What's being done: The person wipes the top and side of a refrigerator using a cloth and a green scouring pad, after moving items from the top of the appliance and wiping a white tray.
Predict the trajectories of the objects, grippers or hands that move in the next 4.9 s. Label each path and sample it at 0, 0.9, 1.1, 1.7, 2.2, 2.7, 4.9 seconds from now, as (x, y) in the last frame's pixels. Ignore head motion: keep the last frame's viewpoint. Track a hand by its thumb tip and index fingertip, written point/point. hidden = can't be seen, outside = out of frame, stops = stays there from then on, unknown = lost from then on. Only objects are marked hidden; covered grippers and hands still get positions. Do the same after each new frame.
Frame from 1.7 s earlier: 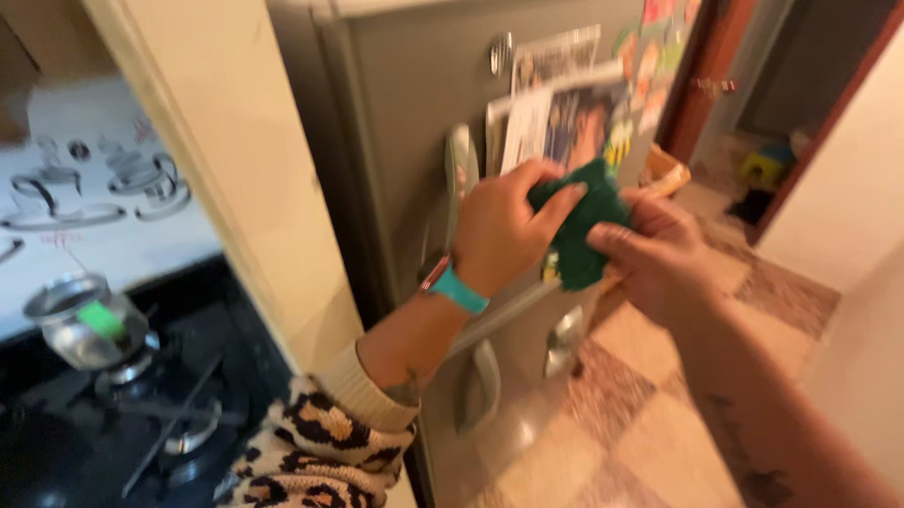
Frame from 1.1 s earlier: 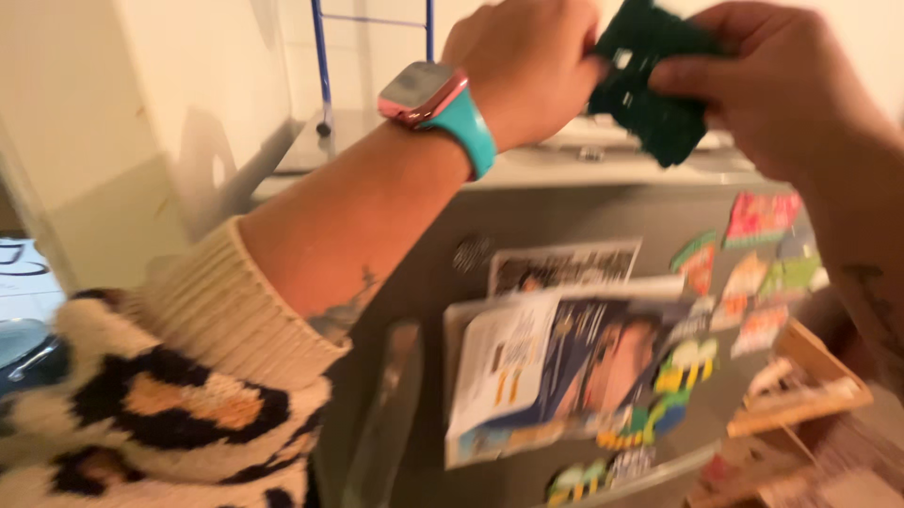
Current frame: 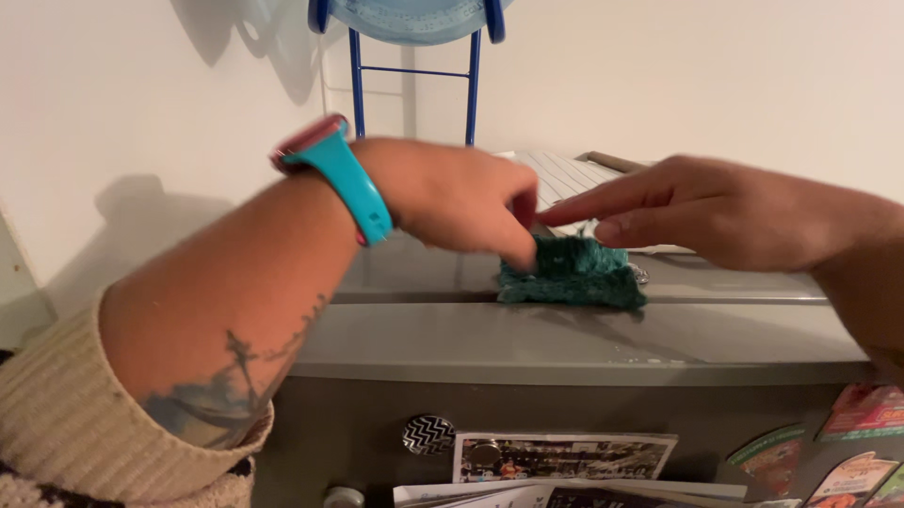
green scouring pad: (569, 272) (504, 265) (504, 265) (504, 265) (504, 265) hidden hidden
round zigzag-patterned magnet: (638, 274) (632, 266) (617, 234) (502, 364) (498, 370) hidden hidden
white ribbed plastic tray: (572, 183) (572, 183) (572, 183) (572, 183) (572, 183) (708, 207) outside
wooden stick with blue tip: (614, 162) (614, 162) (614, 162) (614, 162) (614, 162) (763, 191) outside
left hand: (534, 265)/(516, 242) (495, 213)/(478, 225) (526, 196)/(521, 188) (424, 250)/(422, 257) (505, 259)/(499, 260) (618, 214)/(611, 215) outside
right hand: (600, 232)/(537, 220) (646, 282)/(652, 271) (629, 248)/(625, 237) (495, 378)/(491, 344) (555, 357)/(559, 348) (823, 224)/(836, 199) outside

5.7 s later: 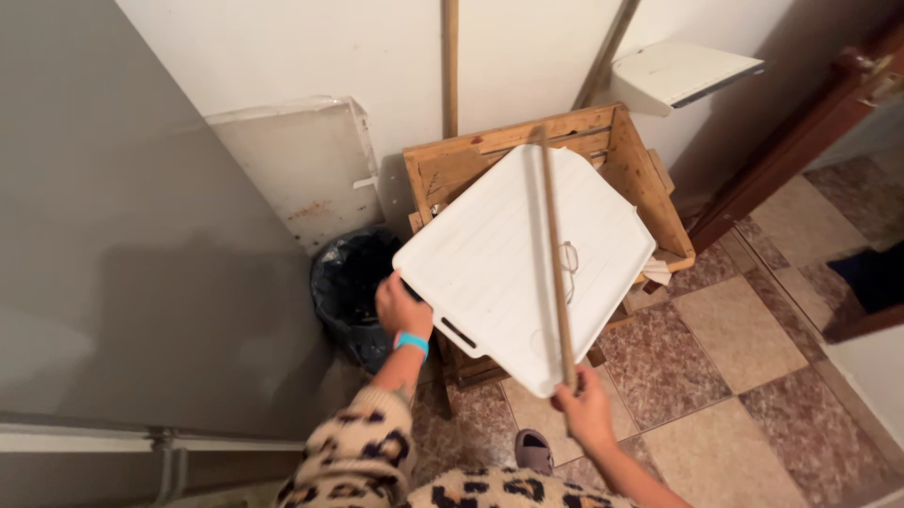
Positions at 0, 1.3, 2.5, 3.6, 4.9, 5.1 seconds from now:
white ribbed plastic tray: (523, 265) (506, 258) (521, 242) (511, 255) (417, 362) (372, 452)
wooden stick with blue tip: (557, 261) (499, 176) stops
broken eyeglass frame: (569, 265) (569, 265) (596, 222) (615, 239) hidden hidden
clear eyeglass lens: (541, 343) (541, 343) (541, 343) (557, 266) hidden hidden
left hand: (403, 282)/(400, 279) (402, 310)/(384, 295) (435, 311)/(426, 302) (423, 305)/(412, 284) outside outside
right hand: (560, 391)/(567, 376) (606, 173)/(599, 155) (611, 224)/(617, 229) (546, 295)/(539, 272) (536, 306)/(516, 289) (502, 365)/(477, 351)

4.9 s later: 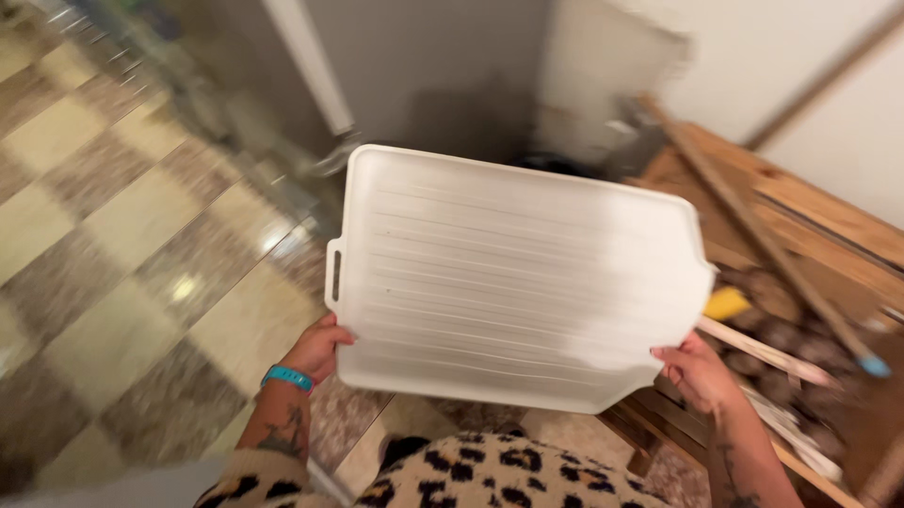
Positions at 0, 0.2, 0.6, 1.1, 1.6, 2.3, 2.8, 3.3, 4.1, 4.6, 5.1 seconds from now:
white ribbed plastic tray: (516, 279) (432, 293) (249, 249) (233, 166) (214, 103) (129, 43) outside outside outside outside outside
left hand: (350, 341)/(359, 313) (273, 353)/(272, 339) (77, 288)/(75, 322) (15, 169)/(41, 174) (46, 74)/(71, 77) outside outside outside outside outside outside
right hand: (649, 351)/(650, 322) (568, 354)/(563, 325) (416, 324)/(414, 313) (392, 278)/(399, 286) (278, 217)/(302, 195) (199, 176)/(198, 184) (70, 39)/(70, 37) outside outside unknown

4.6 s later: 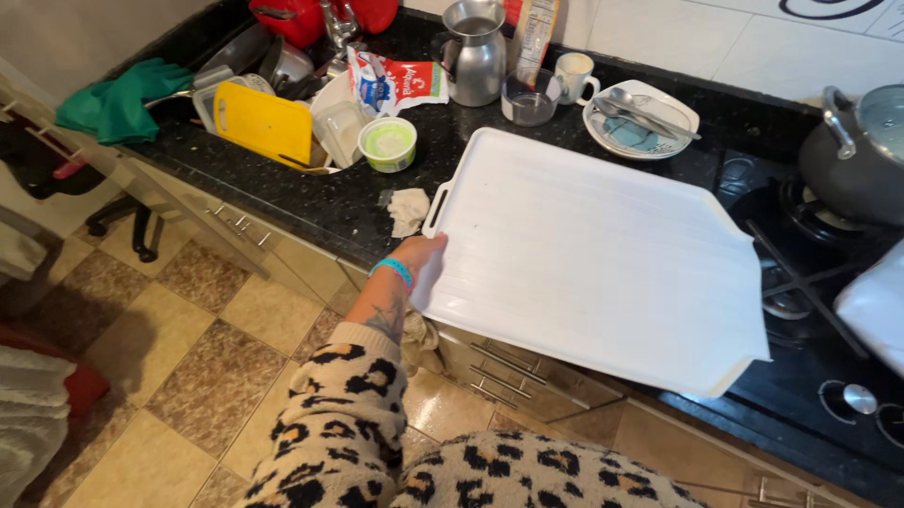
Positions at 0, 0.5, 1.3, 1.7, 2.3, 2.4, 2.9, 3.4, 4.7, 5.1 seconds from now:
white ribbed plastic tray: (590, 261) (587, 266) (562, 253) stops
clear plastic tub holding white cloth: (831, 262) (850, 308) hidden hidden hidden hidden hidden hidden hidden hidden
small off-white wiping cloth: (408, 210) (408, 210) (373, 179) (460, 226) (570, 214) (565, 206) (631, 204) (598, 199) (470, 164) (469, 166)
left hand: (440, 236)/(427, 241) (438, 225)/(432, 229) (381, 167)/(381, 165) (456, 192)/(465, 184) (459, 211)/(459, 190) (461, 209)/(461, 190) (464, 210)/(468, 187) (459, 210)/(466, 189) (486, 250)/(489, 217) (487, 247)/(489, 216)

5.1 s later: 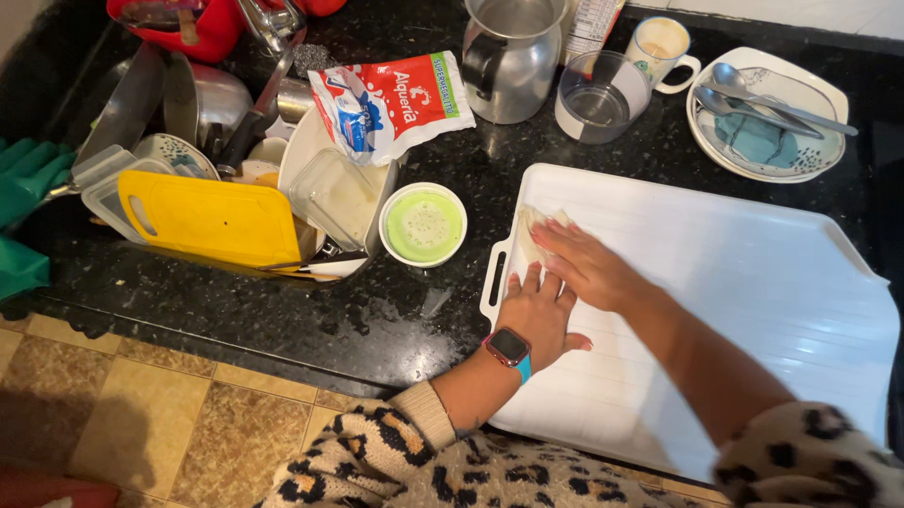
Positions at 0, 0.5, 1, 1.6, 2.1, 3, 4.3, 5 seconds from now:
small off-white wiping cloth: (540, 229) (556, 210) (642, 201) (794, 228) (557, 191) (652, 212) (798, 272) (825, 263)
left hand: (593, 343)/(573, 285) (590, 345)/(571, 282) (597, 357)/(582, 258) (598, 354)/(587, 252) (600, 350)/(586, 258) (602, 346)/(581, 254) stops
right hand: (558, 267)/(542, 236) (570, 256)/(555, 242) (602, 244)/(614, 208) (748, 243)/(773, 220) (530, 231)/(523, 204) (618, 258)/(611, 234) (748, 319)/(750, 299) (745, 249)/(797, 236)

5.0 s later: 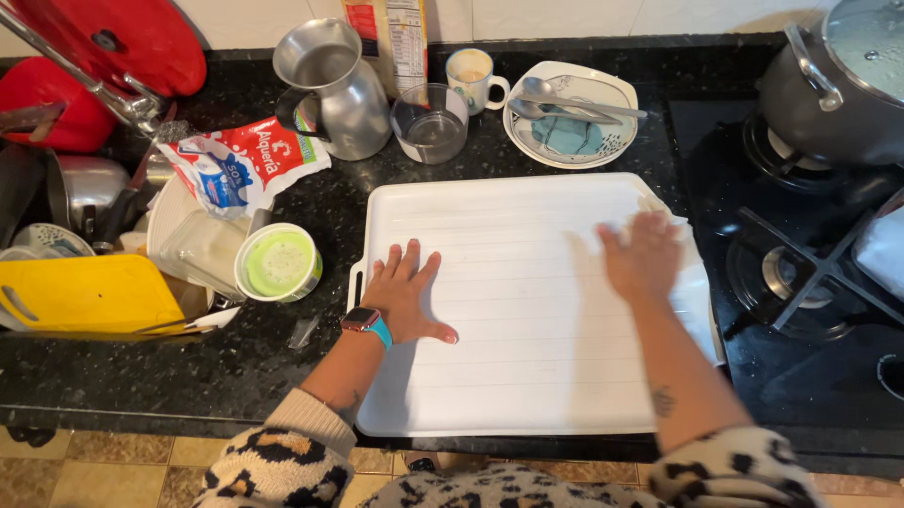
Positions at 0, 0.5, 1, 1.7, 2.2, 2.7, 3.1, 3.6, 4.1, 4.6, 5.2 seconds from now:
small off-white wiping cloth: (667, 230) (638, 200) (518, 239) (450, 242) (420, 207) (415, 295) (407, 320) (401, 280) (415, 264) (425, 291) (572, 334)
left hand: (461, 343)/(436, 258) (460, 343)/(439, 259) (438, 333)/(370, 267) (417, 344)/(371, 274) (410, 354)/(368, 268) (398, 346)/(367, 262) (360, 410)/(356, 312) (371, 406)/(369, 311) (370, 409)/(366, 314) (372, 404)/(367, 308) (367, 409)/(360, 307)
right hand: (602, 231)/(642, 211) (577, 209)/(621, 185) (509, 288)/(507, 255) (429, 283)/(423, 258) (386, 240)/(402, 199) (397, 339)/(385, 310) (428, 305)/(423, 301) (404, 332)/(417, 287) (398, 314)/(401, 275) (393, 350)/(418, 301) (504, 368)/(553, 333)

